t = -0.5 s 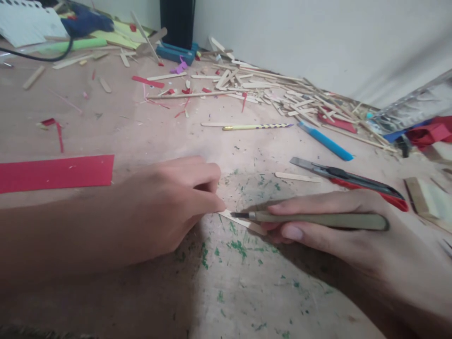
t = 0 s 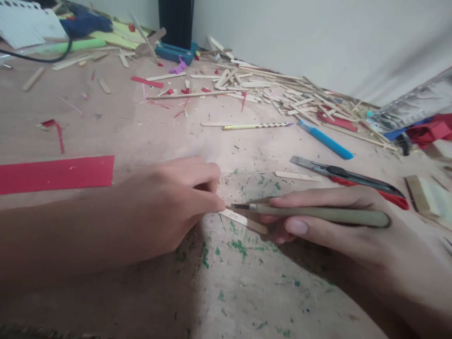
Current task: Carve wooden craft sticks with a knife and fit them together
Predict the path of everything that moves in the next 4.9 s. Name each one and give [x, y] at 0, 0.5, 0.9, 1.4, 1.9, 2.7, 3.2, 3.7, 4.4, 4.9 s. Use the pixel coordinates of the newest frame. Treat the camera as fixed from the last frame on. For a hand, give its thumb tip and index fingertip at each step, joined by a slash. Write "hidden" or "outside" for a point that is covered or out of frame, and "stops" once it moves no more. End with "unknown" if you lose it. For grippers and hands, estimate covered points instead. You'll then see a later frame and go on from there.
wooden-handled carving knife: [312, 219] [312, 219] [313, 219] [312, 218] [320, 211] [315, 214] [312, 216] [331, 248] [324, 234] [324, 232]
left hand: [207, 198]/[220, 217] [206, 196]/[222, 216] [206, 194]/[210, 221] [206, 195]/[209, 222] [205, 195]/[206, 223] [206, 196]/[206, 224] [205, 196]/[205, 224] [208, 197]/[209, 223] [205, 199]/[204, 225] [202, 195]/[210, 222]

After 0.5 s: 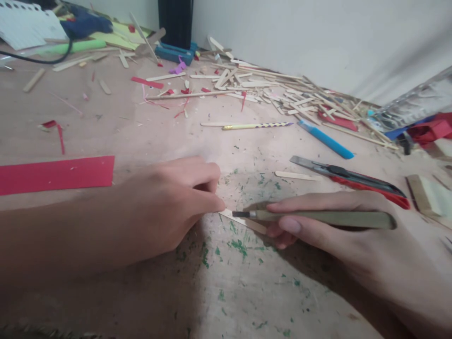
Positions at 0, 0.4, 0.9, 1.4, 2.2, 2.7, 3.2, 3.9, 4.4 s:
wooden-handled carving knife: [312, 218] [313, 219] [312, 218] [320, 211] [315, 214] [313, 215] [331, 247] [324, 233] [324, 231]
left hand: [206, 196]/[222, 216] [206, 194]/[211, 220] [206, 195]/[209, 222] [205, 195]/[206, 223] [206, 196]/[206, 224] [205, 196]/[206, 224] [208, 197]/[209, 223] [205, 199]/[204, 225] [202, 195]/[210, 222]

